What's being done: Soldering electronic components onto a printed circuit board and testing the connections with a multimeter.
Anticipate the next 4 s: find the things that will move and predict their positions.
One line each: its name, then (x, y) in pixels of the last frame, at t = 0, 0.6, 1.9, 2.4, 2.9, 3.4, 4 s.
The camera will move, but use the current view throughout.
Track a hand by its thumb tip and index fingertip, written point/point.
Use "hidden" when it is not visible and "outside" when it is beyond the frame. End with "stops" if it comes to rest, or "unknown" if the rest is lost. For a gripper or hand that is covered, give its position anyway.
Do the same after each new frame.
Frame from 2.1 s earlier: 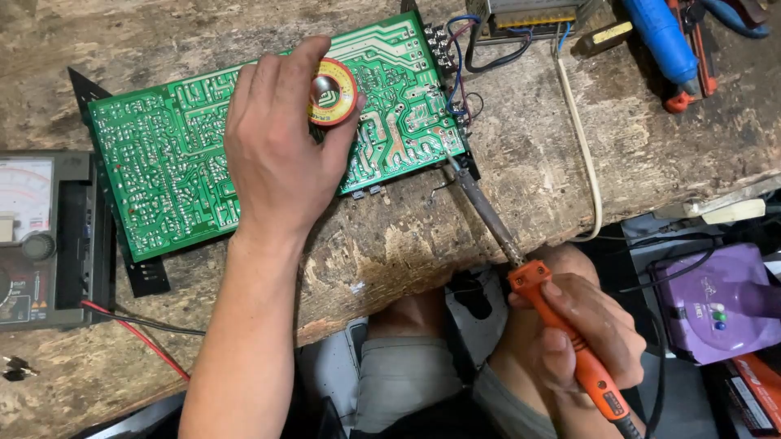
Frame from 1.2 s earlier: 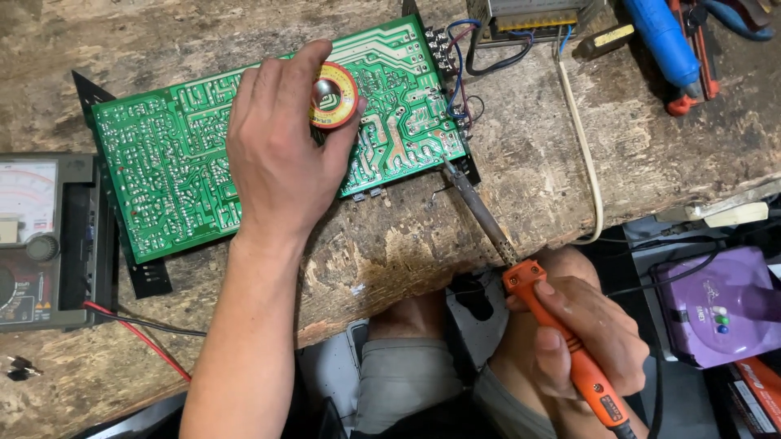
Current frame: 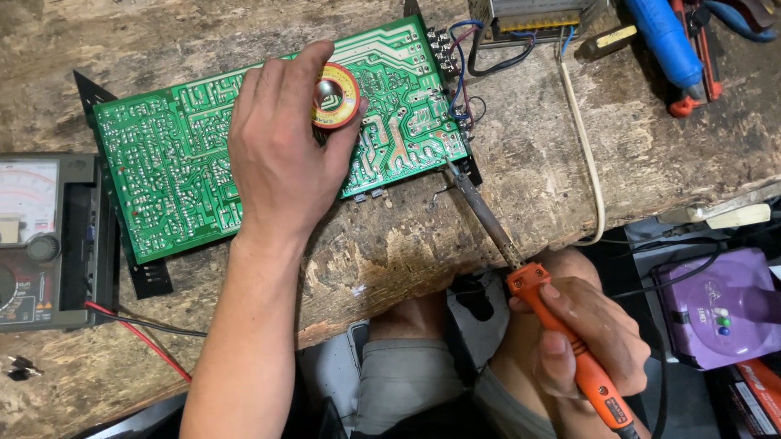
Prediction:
orange soldering iron: (536, 291) (537, 293) (531, 295) (527, 293) (535, 295) (564, 290) (537, 281)
orange and yellow solder spool: (331, 96) (331, 97) (332, 96) (333, 97) (333, 95) (339, 99) (347, 104)
left hand: (358, 98)/(325, 49) (357, 99)/(324, 49) (356, 99)/(325, 46) (358, 102)/(326, 48) (357, 102)/(325, 48) (371, 104)/(331, 51) (371, 118)/(339, 61)
right hand: (558, 333)/(548, 295) (561, 339)/(552, 296) (554, 342)/(545, 299) (547, 337)/(540, 301) (554, 346)/(550, 302) (594, 353)/(585, 297) (560, 329)/(554, 284)

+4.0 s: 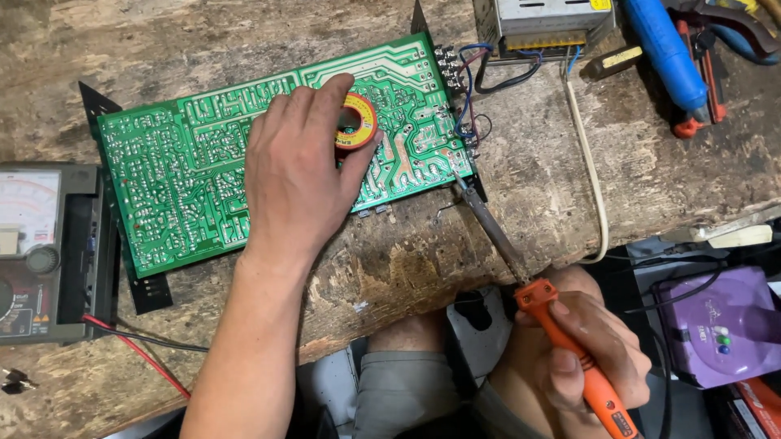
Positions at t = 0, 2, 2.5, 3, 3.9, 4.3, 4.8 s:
orange and yellow solder spool: (353, 122) (335, 141) stops
black multimeter probe: hidden hidden hidden hidden hidden outside (414, 390)
small three-legged transistor: hidden hidden (31, 379) (286, 299) (290, 266) stops
left hand: (376, 137)/(346, 80) outside (21, 427)/outside (275, 350)/(253, 315) outside outside outside

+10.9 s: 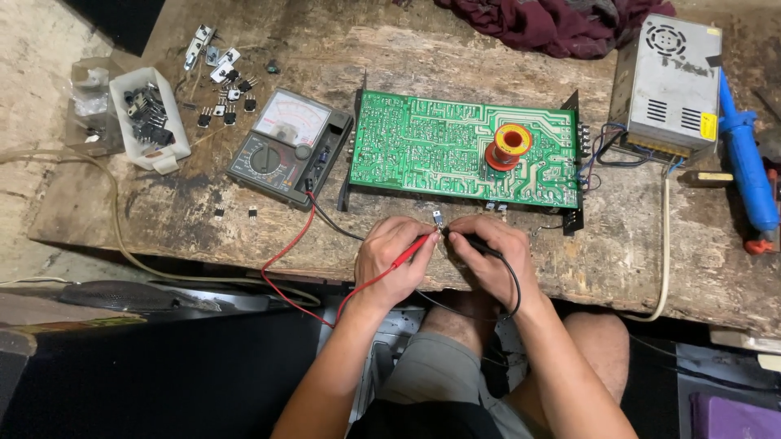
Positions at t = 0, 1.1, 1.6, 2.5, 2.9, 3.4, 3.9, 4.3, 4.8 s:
small three-legged transistor: (438, 218) (438, 218) (438, 218) (558, 161) (604, 98) (603, 111) stops
dark-handled long-nose pliers: hidden outside outside outside (676, 148) (635, 160) (622, 172) (614, 178) (605, 180)
left hand: (431, 236)/(432, 235) (468, 276)/(466, 268) (433, 323)/(437, 309) (580, 162)/(582, 149) (631, 96)/(633, 77) (628, 96)/(624, 85) (629, 100)/(626, 92) (626, 103)/(627, 92) (632, 102)/(631, 83)
right hand: (449, 233)/(450, 235) (479, 353)/(455, 330) outside outside (643, 179)/(636, 164) (624, 186)/(614, 176) (617, 190)/(618, 182) (613, 191)/(619, 183) (611, 187)/(602, 184)

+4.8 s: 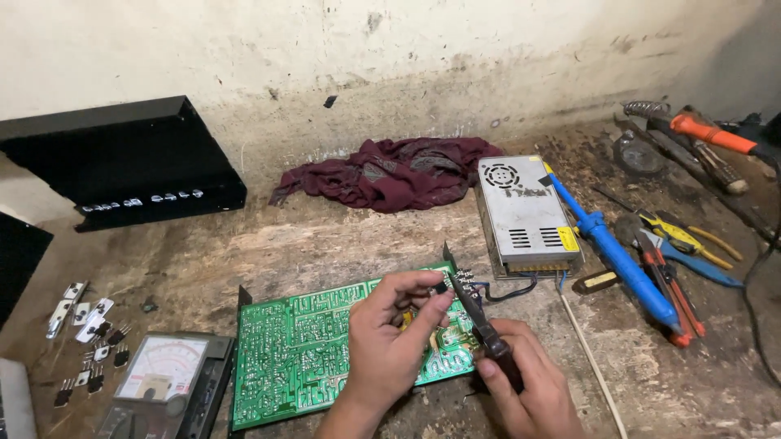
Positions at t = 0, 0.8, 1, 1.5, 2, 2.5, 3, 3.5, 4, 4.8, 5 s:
green circuit board: (351, 344) (351, 344) (351, 344) (358, 334) (353, 297) (341, 248) (327, 230) stops
small three-legged transistor: (441, 288) (487, 326) (526, 371) (549, 338) (569, 354) (464, 219) (411, 197) (417, 189) stops
dark-handled long-nose pliers: (491, 338) (631, 298) stops
left hand: (448, 300)/(441, 281) (493, 335)/(486, 316) (527, 387)/(529, 365) outside/(215, 427) (176, 359)/(182, 352) (174, 258)/(162, 254) (188, 251)/(177, 243) (190, 255)/(174, 248) (190, 255)/(174, 248) (189, 255)/(181, 250) (191, 255)/(185, 248)
right hand: (487, 362)/(482, 354) (569, 340)/(555, 310) (533, 370)/(520, 358) (559, 366)/(547, 324) (573, 363)/(563, 349) (471, 220)/(471, 214) (414, 201)/(415, 205) (421, 193)/(419, 197) (421, 193)/(423, 195) (425, 190)/(422, 189) (430, 191)/(425, 190)

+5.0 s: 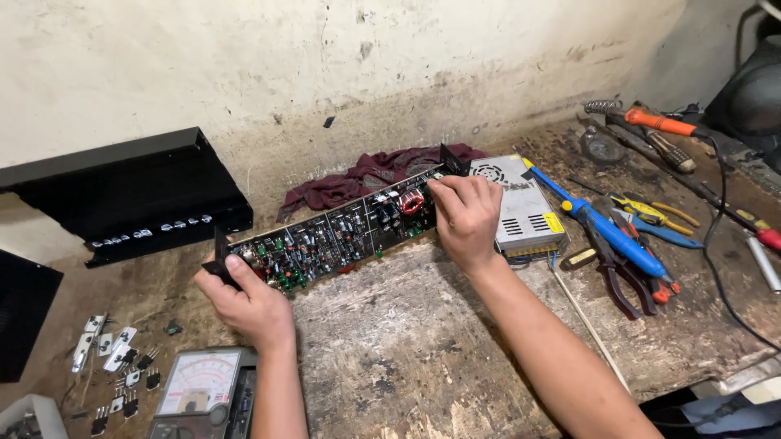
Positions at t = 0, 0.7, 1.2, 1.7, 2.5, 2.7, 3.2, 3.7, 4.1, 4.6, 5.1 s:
green circuit board: (340, 233) (339, 236) (339, 235) (336, 238) (374, 328) (366, 350) (368, 348) (364, 348) (365, 350) (369, 348) (377, 352)
small three-legged transistor: (427, 182) (428, 181) (426, 181) (428, 194) (480, 323) (480, 356) (479, 360) (468, 371) (464, 381) (459, 382) (471, 389)
left hand: (230, 263)/(222, 259) (232, 262)/(226, 257) (233, 263)/(227, 259) (234, 265)/(227, 260) (480, 402)/(471, 375) (478, 376)/(476, 357) (482, 365)/(478, 356) (469, 377)/(468, 368) (463, 385)/(460, 379) (456, 386)/(456, 375) (473, 415)/(458, 394)
right hand: (435, 186)/(431, 186) (432, 182)/(427, 184) (429, 184)/(427, 187) (429, 195)/(431, 184) (521, 346)/(526, 331) (519, 378)/(524, 364) (519, 382)/(521, 367) (503, 400)/(516, 380) (503, 413)/(516, 381) (497, 412)/(499, 372) (502, 410)/(501, 365)

